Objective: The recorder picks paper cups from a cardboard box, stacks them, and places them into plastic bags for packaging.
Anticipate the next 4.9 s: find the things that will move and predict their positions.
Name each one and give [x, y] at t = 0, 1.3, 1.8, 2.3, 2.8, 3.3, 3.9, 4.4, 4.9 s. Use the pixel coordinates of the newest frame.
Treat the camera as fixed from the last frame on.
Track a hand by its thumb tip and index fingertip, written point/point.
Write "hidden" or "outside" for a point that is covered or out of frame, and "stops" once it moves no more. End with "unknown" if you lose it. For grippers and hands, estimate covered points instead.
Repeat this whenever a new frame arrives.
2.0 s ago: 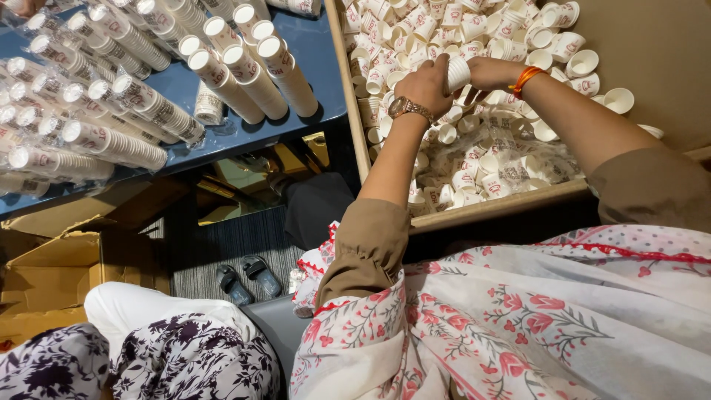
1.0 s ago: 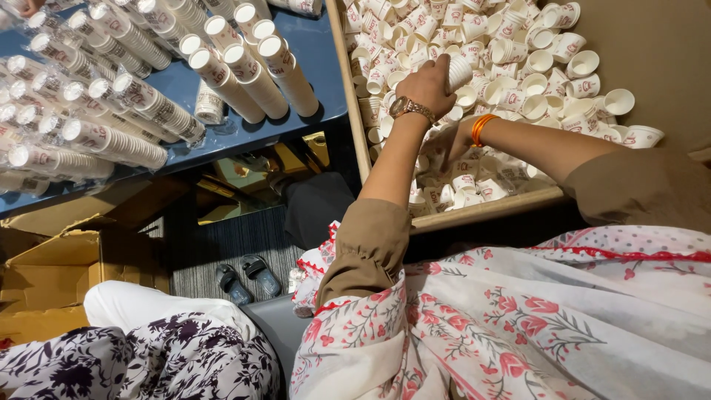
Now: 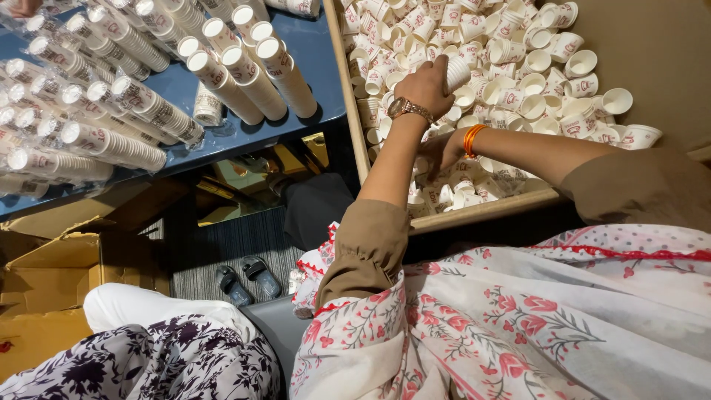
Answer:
white printed paper cup: hidden hidden hidden hidden hidden [479, 52] [461, 29] [455, 40] [454, 42]
left hand: [451, 96]/[442, 64] [452, 99]/[443, 66] [452, 98]/[441, 66] [452, 98]/[441, 65] [456, 97]/[441, 61] [452, 96]/[441, 63] [449, 90]/[434, 57] stops
right hand: [427, 185]/[398, 157] [419, 183]/[400, 161] [447, 147]/[422, 130] [439, 148]/[437, 136] [440, 128]/[441, 118] [468, 70]/[474, 54] [466, 19]/[477, 11] [460, 29]/[460, 15] [463, 34]/[458, 19]

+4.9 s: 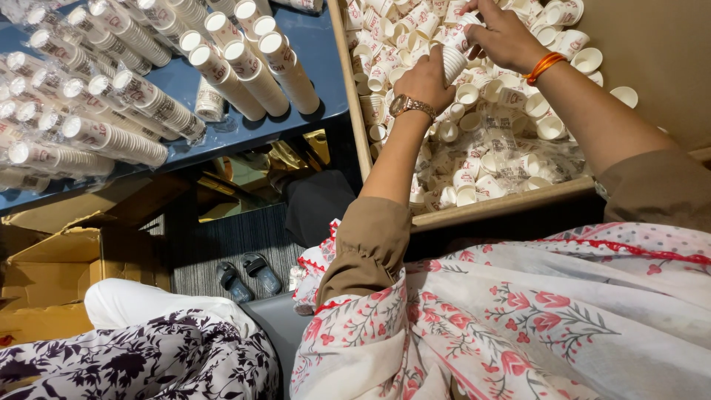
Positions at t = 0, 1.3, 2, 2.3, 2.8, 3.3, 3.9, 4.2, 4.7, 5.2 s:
white printed paper cup: hidden hidden hidden hidden hidden hidden hidden hidden [480, 46] [470, 18]
right hand: [469, 27]/[464, 12] [465, 21]/[453, 32] [464, 125]/[457, 116] [431, 156]/[426, 145] [446, 141]/[435, 122] [438, 148]/[428, 134] [461, 135]/[458, 118] [443, 145]/[449, 124] [485, 71]/[493, 51] [478, 20]/[486, 18]

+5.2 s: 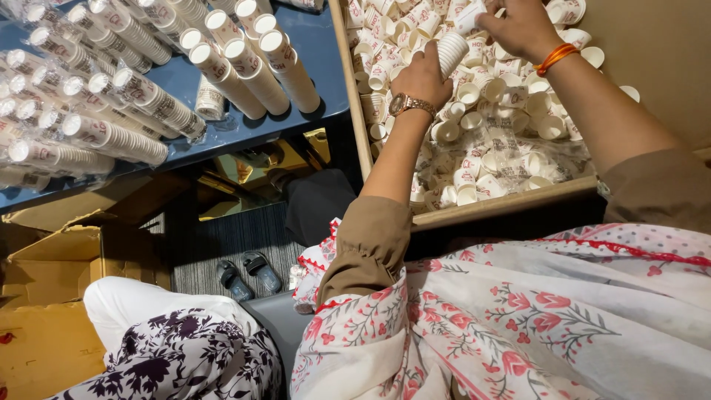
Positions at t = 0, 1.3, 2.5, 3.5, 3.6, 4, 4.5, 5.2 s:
white printed paper cup: hidden hidden hidden hidden hidden hidden [481, 59] [461, 39]
left hand: [449, 81]/[431, 41] [449, 85]/[434, 52] [450, 85]/[435, 51] [446, 85]/[432, 55] [447, 85]/[433, 55] [447, 86]/[432, 56] [448, 86]/[433, 56] [449, 85]/[431, 46]
right hand: [478, 20]/[487, 18] [484, 70]/[489, 52] [491, 116]/[498, 101] [516, 107]/[513, 102] [514, 111]/[514, 106] [506, 119]/[504, 109] [494, 75]/[500, 66] [461, 29]/[466, 43]

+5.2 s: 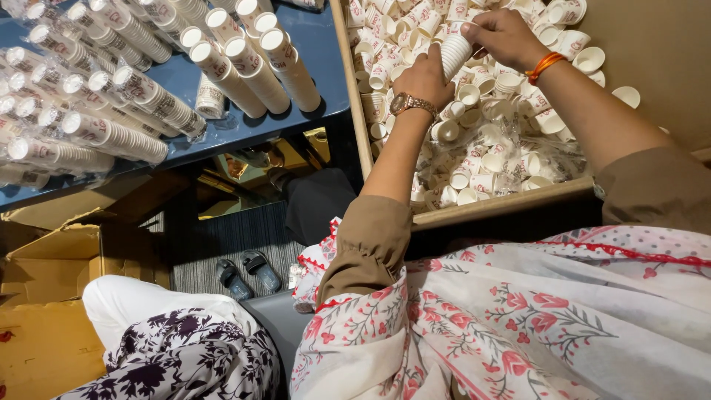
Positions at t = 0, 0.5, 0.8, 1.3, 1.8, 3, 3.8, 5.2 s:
right hand: [463, 28]/[468, 42] [470, 14]/[461, 28] [467, 64]/[478, 56] [472, 118]/[464, 114] [487, 112]/[482, 109] [489, 101]/[485, 101] [493, 110]/[487, 107] [491, 36]/[476, 31]

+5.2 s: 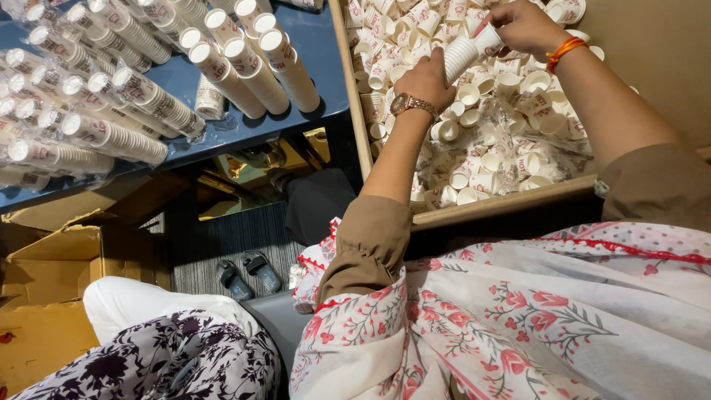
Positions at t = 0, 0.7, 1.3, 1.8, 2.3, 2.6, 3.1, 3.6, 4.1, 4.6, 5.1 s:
stack of nested paper cups: [457, 59] [460, 68] [459, 68] [457, 70] [457, 64] [458, 64] [457, 66] [457, 63] [455, 61] [456, 74] [457, 41]
white printed paper cup: [487, 40] [473, 53] hidden hidden hidden hidden hidden hidden hidden hidden hidden
white printed paper cup: hidden hidden hidden hidden hidden hidden hidden [491, 42] [473, 39] hidden hidden
left hand: [451, 88]/[436, 55] [453, 90]/[441, 63] [450, 90]/[440, 63] [452, 92]/[439, 65] [451, 89]/[436, 65] [453, 90]/[438, 64] [451, 91]/[437, 65] [451, 89]/[437, 65] [452, 89]/[437, 61] [454, 35]/[464, 51] [456, 70]/[452, 41]
right hand: [492, 35]/[477, 30] [466, 35]/[452, 41] [465, 34]/[448, 43] [459, 44]/[445, 65] [495, 78]/[499, 70] [497, 116]/[502, 109] [493, 127]/[487, 123] [505, 65]/[486, 47] [478, 35]/[469, 21] [464, 40]/[452, 34] [465, 30]/[447, 49]

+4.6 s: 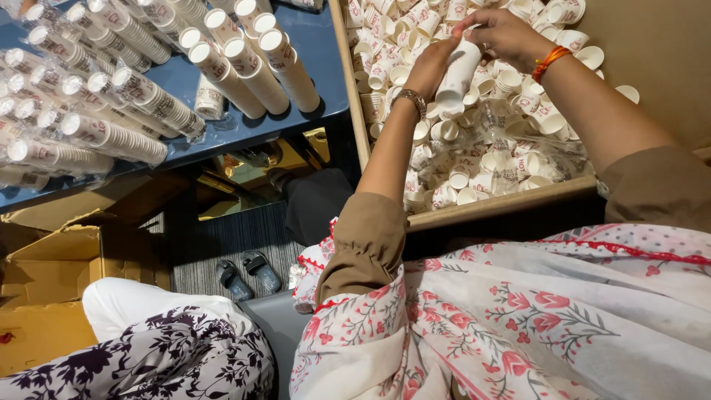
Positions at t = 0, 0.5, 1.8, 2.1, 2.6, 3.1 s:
stack of nested paper cups: [458, 73] [459, 41] [444, 29] stops
left hand: [456, 35]/[466, 51] [459, 70]/[455, 41] [465, 49]/[440, 38] stops
right hand: [466, 39]/[454, 33] [467, 30]/[449, 48] [447, 152]/[433, 130] [463, 149]/[437, 133] [462, 147]/[456, 114] [448, 147]/[428, 138]

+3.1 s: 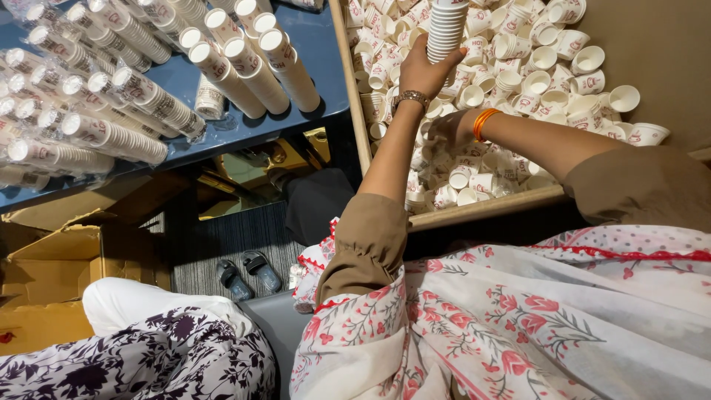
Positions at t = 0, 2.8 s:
stack of nested paper cups: [446, 31] [467, 40]
left hand: [464, 53]/[439, 40] [465, 74]/[447, 44]

